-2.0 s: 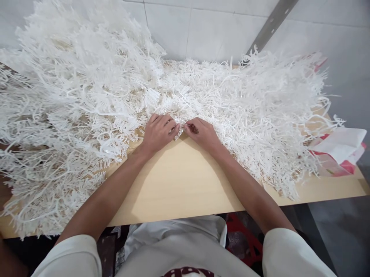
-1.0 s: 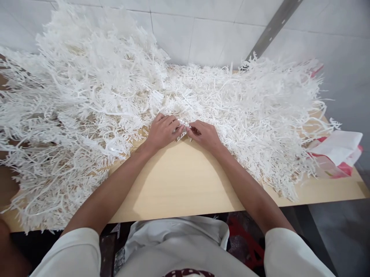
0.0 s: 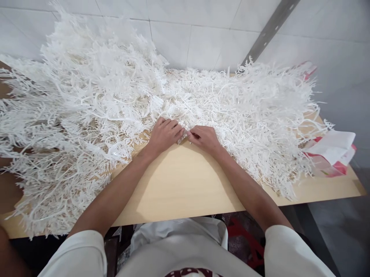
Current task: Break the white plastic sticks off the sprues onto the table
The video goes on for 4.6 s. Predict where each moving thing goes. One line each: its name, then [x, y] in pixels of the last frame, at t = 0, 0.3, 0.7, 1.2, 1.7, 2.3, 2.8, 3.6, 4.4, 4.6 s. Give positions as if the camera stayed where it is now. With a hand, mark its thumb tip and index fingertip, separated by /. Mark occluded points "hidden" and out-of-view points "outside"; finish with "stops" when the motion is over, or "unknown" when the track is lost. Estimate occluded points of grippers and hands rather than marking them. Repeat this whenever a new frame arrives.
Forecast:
white plastic branched sprue: [178, 127] [169, 120] [179, 125] [179, 127] [176, 126] [178, 129] stops
left hand: [182, 128]/[179, 131] [175, 122]/[173, 128] [181, 128]/[177, 131] [181, 130]/[177, 133] [181, 129]/[175, 131] [182, 132]/[176, 135] stops
right hand: [189, 131]/[193, 138] [193, 138]/[196, 145] [191, 129]/[188, 123] [189, 132]/[190, 137] [190, 129]/[188, 124] [187, 132]/[187, 135] [189, 131]/[185, 126] [184, 136]/[185, 135] [186, 133]/[183, 132] [189, 132]/[186, 132]

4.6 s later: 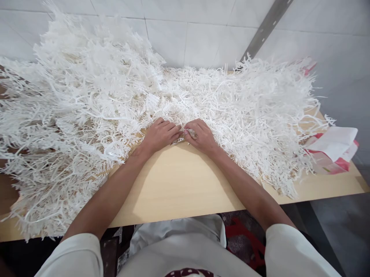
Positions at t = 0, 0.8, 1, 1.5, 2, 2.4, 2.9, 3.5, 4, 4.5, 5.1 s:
white plastic branched sprue: [176, 129] [175, 127] [176, 128] [179, 130] [168, 121] [175, 129] [175, 129] [176, 128] [176, 129] stops
left hand: [179, 132]/[178, 130] [176, 127]/[174, 130] [175, 127]/[174, 131] [179, 128]/[177, 133] [170, 119]/[170, 124] [179, 129]/[175, 132] [179, 130]/[177, 134] [179, 130]/[179, 130] [180, 131]/[178, 133] [179, 130]/[176, 134] [182, 133]/[178, 137]
right hand: [186, 131]/[183, 131] [185, 129]/[184, 129] [184, 131]/[183, 132] [188, 133]/[185, 133] [195, 135]/[189, 132] [181, 133]/[180, 122] [180, 134]/[183, 132] [183, 129]/[184, 132] [184, 128]/[186, 133] [181, 131]/[183, 130] [187, 133]/[191, 141]

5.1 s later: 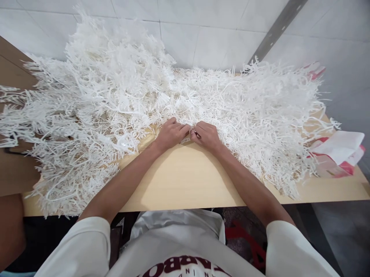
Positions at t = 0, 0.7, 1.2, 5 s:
left hand: [189, 128]/[185, 132] [188, 126]/[188, 125] [184, 124]/[184, 126] unknown
right hand: [193, 129]/[197, 137] [191, 127]/[191, 122] [190, 134]/[187, 136] [190, 129]/[192, 133]

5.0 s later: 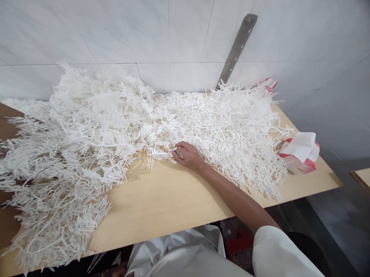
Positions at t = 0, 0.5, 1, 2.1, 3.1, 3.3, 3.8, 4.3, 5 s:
white plastic branched sprue: [162, 150] [162, 150] [162, 150] [169, 141] [173, 144] [173, 142] [169, 140] [173, 141] [172, 143]
right hand: [173, 152]/[175, 154] [174, 151]/[176, 154] [176, 150]/[174, 147] [179, 140]/[179, 132] [180, 139]/[179, 141] [179, 140]/[178, 143] [182, 144]/[181, 148] [178, 141]/[176, 137] [178, 142]/[182, 147]

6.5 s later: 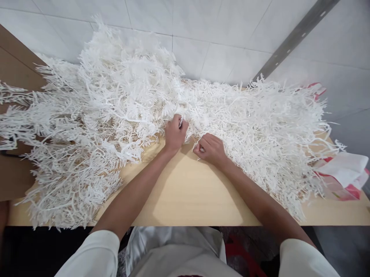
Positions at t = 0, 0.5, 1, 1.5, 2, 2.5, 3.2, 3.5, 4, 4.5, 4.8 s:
left hand: [186, 122]/[186, 125] [192, 121]/[190, 124] [194, 122]/[187, 128] [194, 122]/[190, 126] [193, 122]/[188, 127] [189, 116]/[185, 122] [189, 118]/[184, 123] [188, 117]/[185, 121] [192, 122]/[187, 125] [182, 114]/[179, 119] [191, 121]/[192, 119]
right hand: [200, 140]/[202, 147] [194, 126]/[190, 124] [194, 131]/[196, 137] [196, 128]/[192, 125] [193, 131]/[195, 138] [194, 129]/[199, 135] [194, 139]/[199, 146] [198, 132]/[193, 129] [191, 130]/[194, 137] [190, 142]/[194, 149] [195, 130]/[195, 131]

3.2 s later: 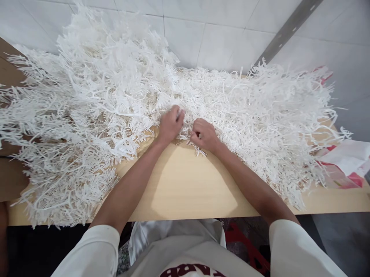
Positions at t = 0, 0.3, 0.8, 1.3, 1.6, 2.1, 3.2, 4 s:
white plastic branched sprue: [180, 115] [179, 112] [184, 117] [171, 110] [181, 115] [186, 117] [183, 113] [182, 119]
left hand: [186, 109]/[181, 115] [184, 108]/[181, 113] [188, 114]/[184, 117] [178, 105]/[175, 112] [187, 113]/[189, 111] [187, 116]/[192, 111] [180, 112]/[185, 106] [186, 116]/[187, 114]
right hand: [191, 132]/[197, 139] [195, 124]/[190, 121] [188, 122]/[191, 130] [187, 135]/[191, 143] [192, 122]/[192, 123] [190, 118]/[192, 119] [189, 120]/[197, 106] [188, 123]/[188, 119]

